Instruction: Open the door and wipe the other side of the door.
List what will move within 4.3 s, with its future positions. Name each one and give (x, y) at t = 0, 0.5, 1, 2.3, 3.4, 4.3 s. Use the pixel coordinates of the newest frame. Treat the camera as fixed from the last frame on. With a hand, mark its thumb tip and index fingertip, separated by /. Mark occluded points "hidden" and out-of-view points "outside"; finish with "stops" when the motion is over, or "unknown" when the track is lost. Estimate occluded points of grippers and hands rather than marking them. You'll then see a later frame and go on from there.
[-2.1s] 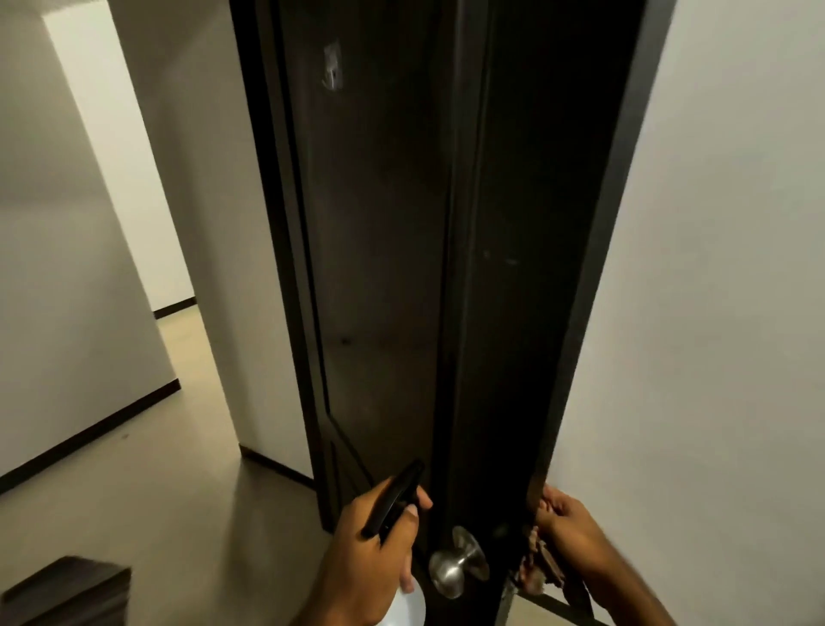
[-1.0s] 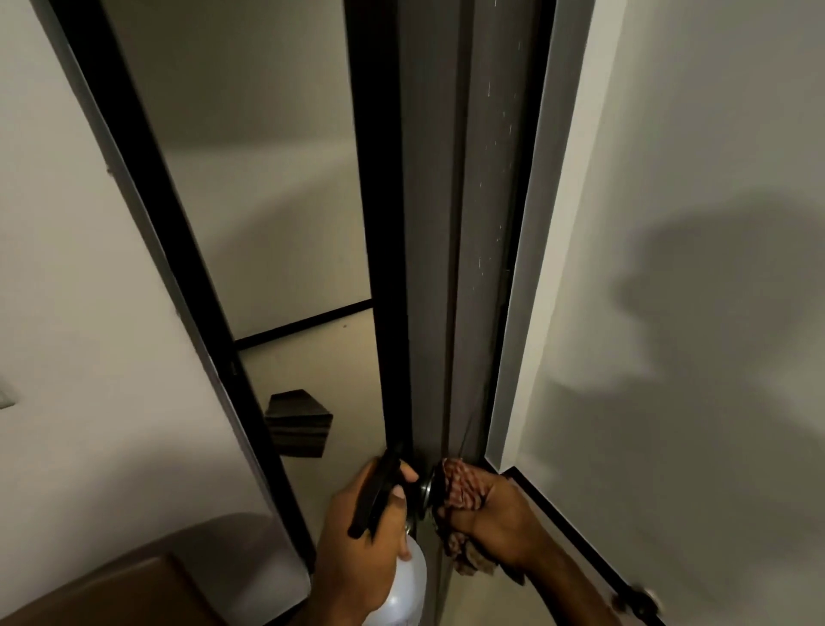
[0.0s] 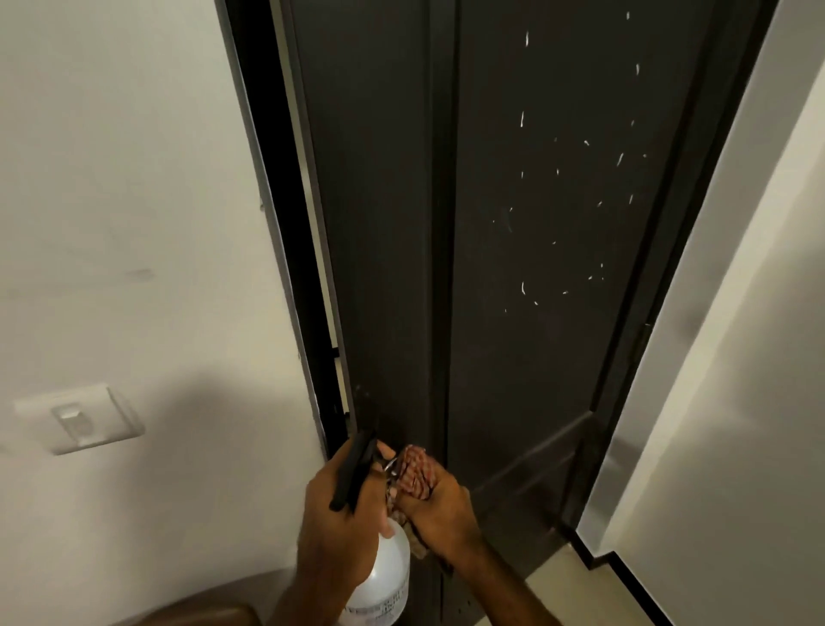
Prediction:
dark brown wooden door: (503, 348) (557, 184) stops
white spray bottle with black trigger: (371, 545) (407, 400) (482, 199) (465, 141) (438, 164) (473, 192)
red checkered cloth: (412, 484) (468, 373) (632, 145) (508, 33) (464, 212) (515, 205)
left hand: (374, 459)/(386, 458) (401, 352)/(418, 349) (492, 106)/(510, 114) (497, 43)/(490, 71) (462, 75)/(457, 99) (500, 117)/(500, 136)
right hand: (390, 496)/(401, 467) (457, 348)/(467, 355) (638, 144)/(663, 125) (512, 67)/(515, 30) (472, 213)/(471, 211) (518, 213)/(518, 203)

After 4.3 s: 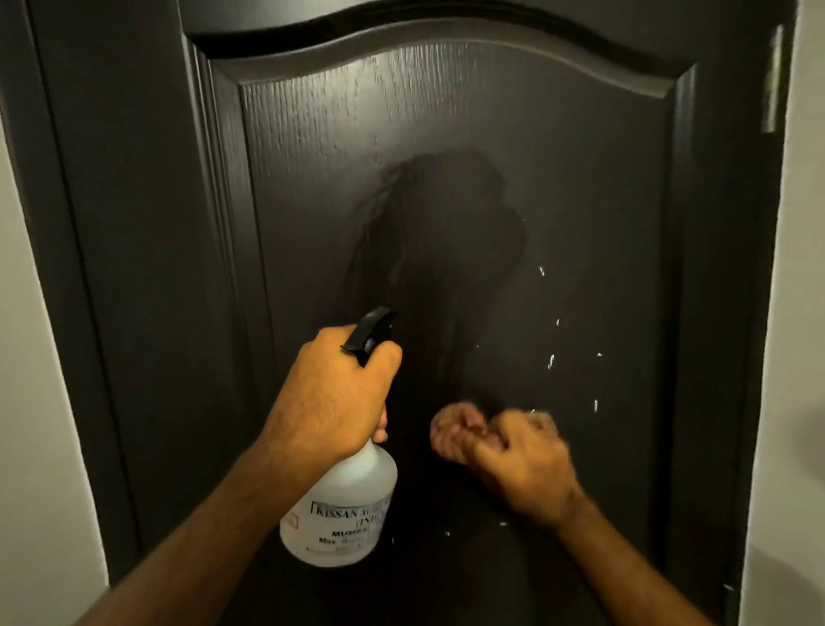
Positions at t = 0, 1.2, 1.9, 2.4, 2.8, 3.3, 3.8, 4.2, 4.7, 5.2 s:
white spray bottle with black trigger: (346, 458) (343, 463) (494, 465) (529, 489) (460, 525) (485, 527) (422, 564) (395, 600) (370, 598) outside
red checkered cloth: (462, 431) (532, 275) (660, 253) (581, 428) (613, 296) (559, 515) (528, 411) (491, 575) (516, 395) (430, 622)
left hand: (389, 345)/(397, 366) (377, 357)/(389, 371) (523, 363)/(530, 377) (559, 394)/(558, 410) (469, 422)/(489, 434) (499, 423)/(517, 431) (438, 457)/(455, 465) (418, 487)/(433, 493) (397, 487)/(407, 498) (403, 529)/(414, 540)
right hand: (468, 443)/(465, 429) (519, 290)/(530, 265) (651, 263)/(660, 245) (585, 439)/(586, 423) (598, 312)/(614, 293) (567, 527)/(563, 506) (521, 431)/(529, 410) (498, 587)/(493, 567) (512, 400)/(514, 385) (441, 616)/(434, 610)

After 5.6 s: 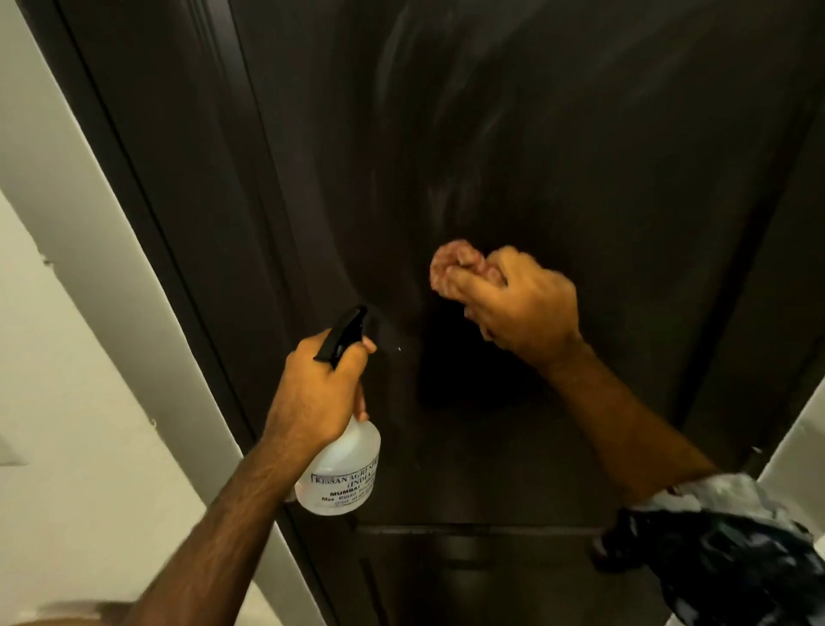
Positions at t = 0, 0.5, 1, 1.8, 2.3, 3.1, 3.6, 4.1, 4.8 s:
white spray bottle with black trigger: (340, 432) (310, 424) (297, 467) (286, 477) (245, 442) (106, 465) (210, 423) (336, 409) (347, 458)
red checkered cloth: (462, 271) (421, 276) (403, 283) (395, 435) (412, 116) (218, 337) outside outside (670, 380)
left hand: (358, 342)/(375, 349) (344, 337)/(345, 360) (331, 384)/(339, 394) (315, 397)/(329, 409) (262, 365)/(280, 373) (116, 352)/(153, 363) (213, 332)/(242, 341) (343, 336)/(367, 343) (361, 376)/(389, 383)
right hand: (459, 293)/(458, 267) (418, 305)/(420, 278) (405, 306)/(399, 283) (409, 468)/(389, 451) (414, 135)/(419, 97) (232, 351)/(213, 328) outside outside (673, 376)/(709, 365)

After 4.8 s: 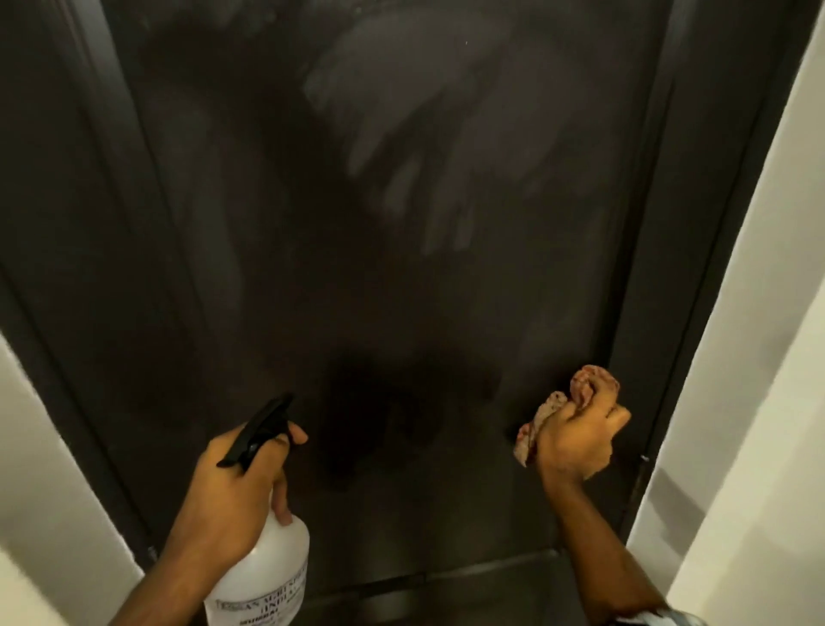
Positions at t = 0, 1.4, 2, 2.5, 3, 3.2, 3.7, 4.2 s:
white spray bottle with black trigger: (262, 536) outside outside outside outside outside outside (90, 620)
red checkered cloth: (570, 403) (167, 562) (181, 585) (197, 554) (221, 568) (203, 567) (208, 542) (247, 338)
left hand: (277, 435)/(309, 440) (82, 600)/(102, 600) outside/(79, 615) (71, 619)/outside (102, 589)/(109, 597) (89, 599)/(94, 615) (88, 586)/(103, 594) (112, 502)/(136, 497)
right hand: (572, 398)/(598, 386) (154, 572)/(164, 544) (201, 556)/(196, 553) (182, 568)/(185, 551) (147, 617)/(161, 551) outside/(136, 567) (203, 557)/(181, 554) (245, 333)/(244, 311)

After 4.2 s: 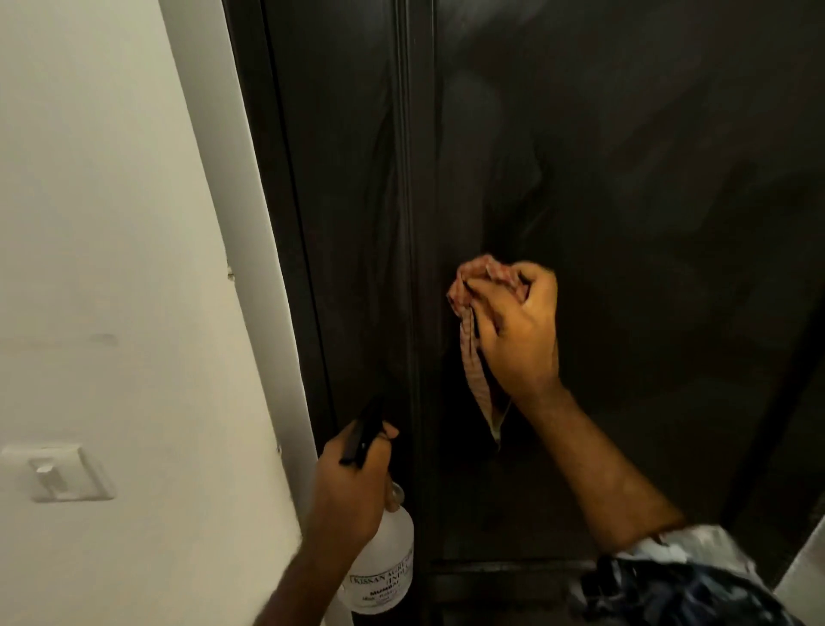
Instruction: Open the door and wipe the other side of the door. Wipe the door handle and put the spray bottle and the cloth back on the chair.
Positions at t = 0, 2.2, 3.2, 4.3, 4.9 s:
white spray bottle with black trigger: (375, 527) (510, 337) (560, 508) outside outside
red checkered cloth: (480, 307) outside (677, 475) (443, 582) (367, 617)
left hand: (377, 436)/(392, 434) (503, 258)/(533, 260) (543, 441)/(563, 439) (426, 547)/(403, 537) (349, 587)/(326, 567)
right hand: (478, 302)/(479, 283) outside (736, 453)/(722, 454) (449, 500)/(413, 526) (383, 521)/(400, 523)

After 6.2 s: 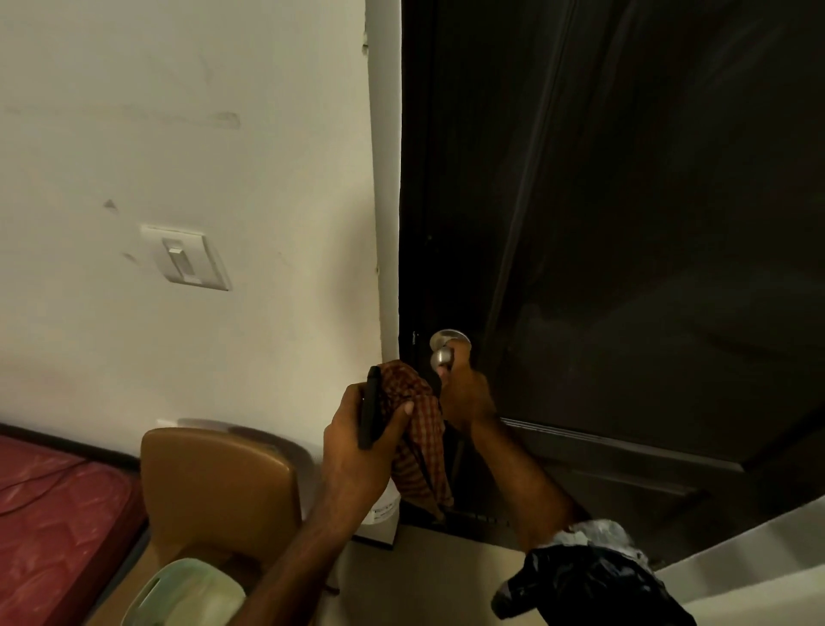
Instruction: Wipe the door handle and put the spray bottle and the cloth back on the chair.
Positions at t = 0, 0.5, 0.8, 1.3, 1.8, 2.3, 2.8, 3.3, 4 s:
white spray bottle with black trigger: (375, 467) (370, 476) (373, 476) (385, 485) (332, 535) outside outside (116, 601) (153, 607)
red checkered cloth: (416, 432) (411, 440) (411, 438) (421, 440) (363, 475) (264, 608) outside (186, 620) outside
left hand: (406, 403)/(382, 383) (400, 411)/(378, 392) (397, 409)/(376, 393) (408, 413)/(384, 400) (349, 451)/(332, 433) (127, 618)/(125, 601) outside (121, 577)/(122, 558) (164, 593)/(168, 578)
right hand: (443, 361)/(438, 352) (441, 370)/(441, 341) (442, 369)/(438, 345) (441, 365)/(444, 336) (361, 488)/(358, 413) (260, 623)/(274, 565) outside/(215, 623) outside/(198, 601) outside/(203, 625)

